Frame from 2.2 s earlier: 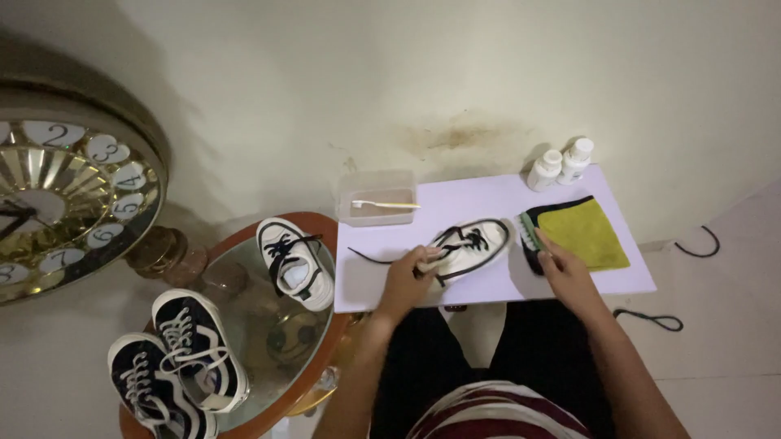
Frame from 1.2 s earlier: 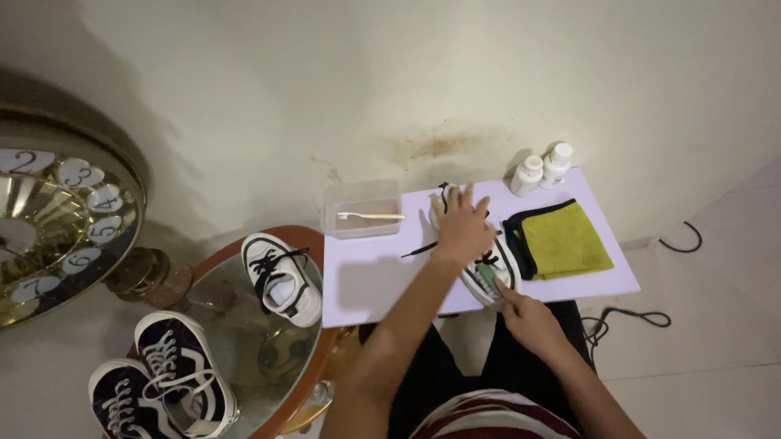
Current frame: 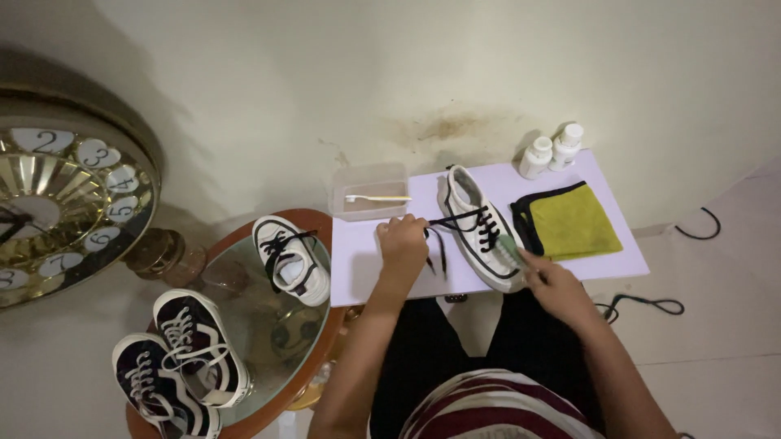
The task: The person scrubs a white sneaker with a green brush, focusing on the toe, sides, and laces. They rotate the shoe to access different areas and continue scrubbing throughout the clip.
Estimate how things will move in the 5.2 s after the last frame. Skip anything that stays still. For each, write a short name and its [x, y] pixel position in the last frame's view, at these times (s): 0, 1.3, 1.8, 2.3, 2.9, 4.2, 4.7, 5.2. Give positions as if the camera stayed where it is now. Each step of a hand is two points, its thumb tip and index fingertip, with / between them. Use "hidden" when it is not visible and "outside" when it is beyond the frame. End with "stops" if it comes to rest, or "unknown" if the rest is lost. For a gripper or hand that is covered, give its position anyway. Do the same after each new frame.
white sneaker with black laces: [481, 229] [463, 229] [457, 219] [456, 220] [456, 220] [457, 226] stops
green scrub brush: [510, 249] [410, 169] [478, 227] [478, 230] [476, 221] [457, 201] [450, 199] [476, 209]
left hand: [417, 236]/[425, 231] [486, 240]/[475, 217] [452, 263]/[450, 226] [450, 266]/[449, 229] [452, 268]/[437, 228] [447, 266]/[440, 230] stops
right hand: [529, 274]/[518, 248] [426, 183]/[422, 168] [484, 259]/[482, 232] [482, 265]/[489, 253] [487, 259]/[484, 224] [473, 243]/[466, 220] [471, 234]/[459, 204] [489, 237]/[484, 215]

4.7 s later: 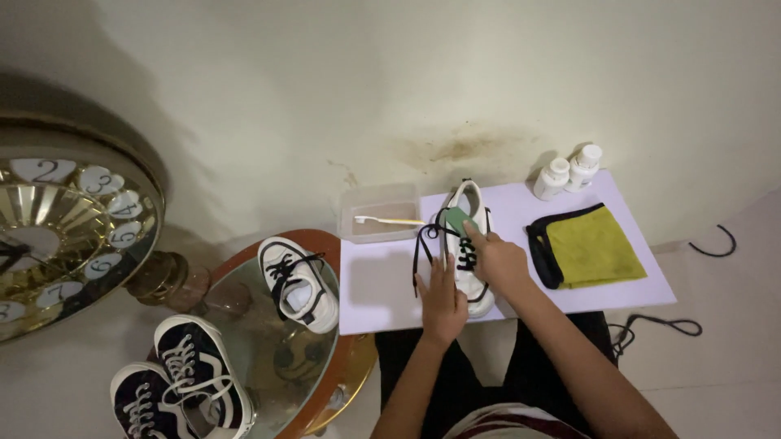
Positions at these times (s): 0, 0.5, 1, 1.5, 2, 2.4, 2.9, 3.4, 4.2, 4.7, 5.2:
white sneaker with black laces: [467, 248] [470, 250] [468, 243] [463, 242] [468, 237] [462, 237] [465, 239] [466, 240] [464, 235] stops
green scrub brush: [458, 221] [484, 231] [484, 260] [487, 290] [481, 301] [480, 259] [463, 265] [463, 250] [470, 277] [464, 257] [464, 261]
left hand: [455, 291]/[450, 254] [457, 293]/[450, 256] [458, 290]/[450, 255] [460, 293]/[448, 256] [456, 289]/[449, 250] [491, 307]/[440, 264] [492, 304]/[443, 263] [492, 307]/[445, 263] [486, 304]/[440, 264] [469, 303]/[438, 259] [470, 299]/[435, 257]
right hand: [480, 256]/[466, 226] [498, 260]/[492, 237] [488, 295]/[490, 266] [508, 332]/[496, 294] [497, 341]/[487, 307] [497, 279]/[494, 269] [478, 280]/[478, 279] [465, 264]/[469, 264] [477, 297]/[488, 301] [477, 284]/[474, 275] [474, 287]/[474, 282]

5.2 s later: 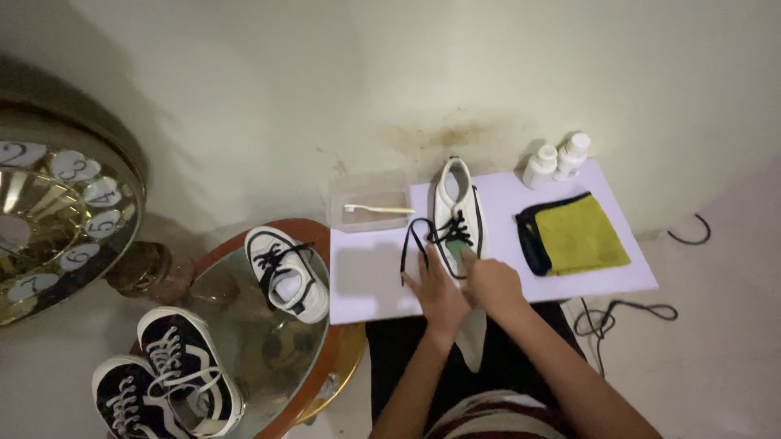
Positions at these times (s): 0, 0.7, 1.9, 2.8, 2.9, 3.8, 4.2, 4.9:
green scrub brush: [459, 250] [458, 277] [467, 268] [476, 245] [478, 285] [479, 204] [480, 221] [478, 212]
left hand: [464, 288]/[430, 246] [453, 279]/[431, 243] [481, 287]/[433, 252] [485, 287]/[433, 252] [484, 288]/[434, 253] [487, 284]/[434, 250] stops
right hand: [469, 276]/[468, 271] [478, 305]/[477, 283] [492, 300]/[486, 280] [490, 279]/[493, 277] [488, 313]/[489, 310] [489, 233]/[486, 209] [491, 253]/[486, 221] [488, 236]/[486, 214]

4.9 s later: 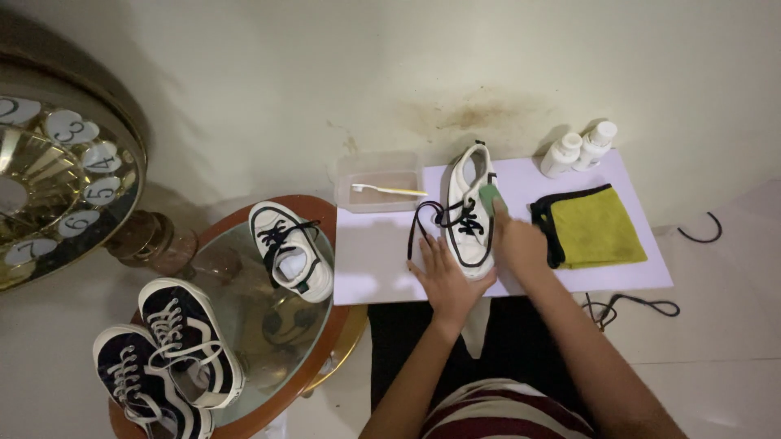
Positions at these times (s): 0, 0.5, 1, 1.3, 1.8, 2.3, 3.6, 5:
green scrub brush: [489, 198] [457, 215] [441, 207] [472, 285] [476, 267] [466, 236] [452, 231] [467, 271]
left hand: [498, 270]/[441, 239] [471, 271]/[439, 238] [477, 269]/[438, 239] [478, 273]/[440, 242] [478, 270]/[439, 241] [450, 265]/[441, 237] [448, 270]/[433, 241] [475, 273]/[439, 239]
right hand: [498, 223]/[497, 200] [472, 257]/[464, 223] [456, 234]/[453, 224] [496, 318]/[481, 297] [496, 295]/[489, 281] [475, 271]/[471, 241] [463, 265]/[456, 230] [484, 307]/[473, 274]

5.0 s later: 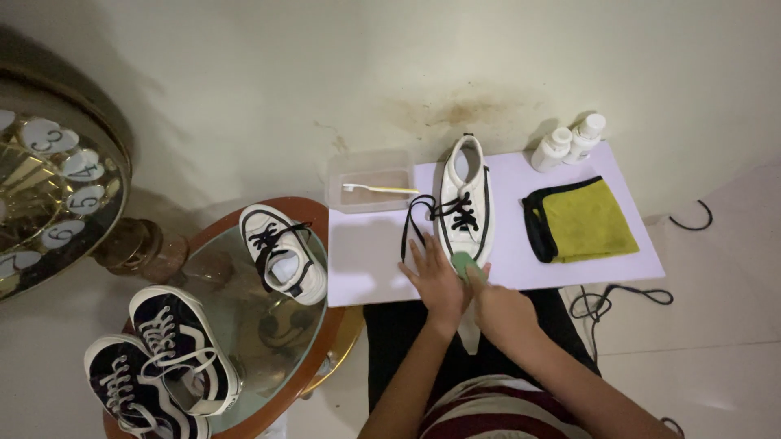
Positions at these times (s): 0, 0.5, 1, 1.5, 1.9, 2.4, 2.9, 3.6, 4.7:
green scrub brush: [464, 265] [472, 262] [474, 241] [446, 205] [430, 202] [420, 187] [410, 175] [470, 231] [472, 264]
left hand: [471, 267]/[434, 234] [478, 262]/[436, 239] [484, 260]/[437, 237] [467, 262]/[436, 237] [482, 273]/[438, 238] [491, 269]/[440, 237] [497, 268]/[445, 231] [491, 272]/[438, 229] [487, 277]/[438, 226]
right hand: [482, 300]/[470, 267] [497, 299]/[489, 278] [482, 276]/[491, 274] [451, 246]/[446, 225] [452, 232]/[441, 205] [395, 189]/[402, 187] [434, 183]/[424, 177] [485, 232]/[508, 244] [496, 274]/[503, 276]

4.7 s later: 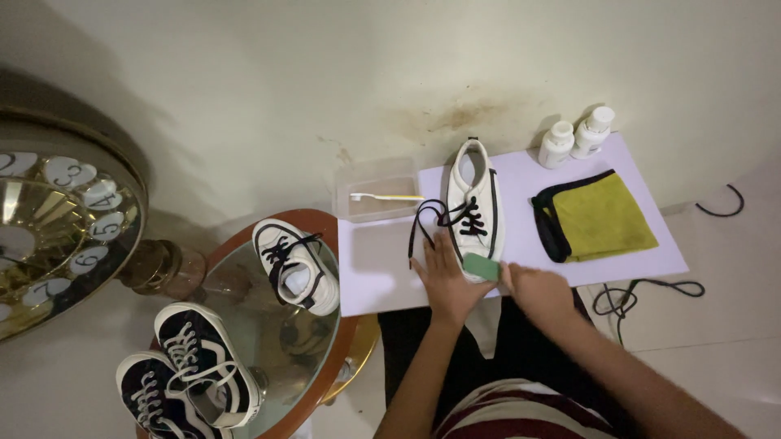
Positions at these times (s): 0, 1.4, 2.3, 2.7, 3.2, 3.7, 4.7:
green scrub brush: [482, 267] [497, 256] [489, 191] [483, 206] [485, 243] [482, 227] [486, 189]
right hand: [507, 275]/[515, 278] [518, 291]/[512, 266] [499, 228]/[500, 194] [495, 245]/[491, 208] [498, 272]/[499, 253] [495, 251]/[493, 242] [496, 212]/[494, 188]

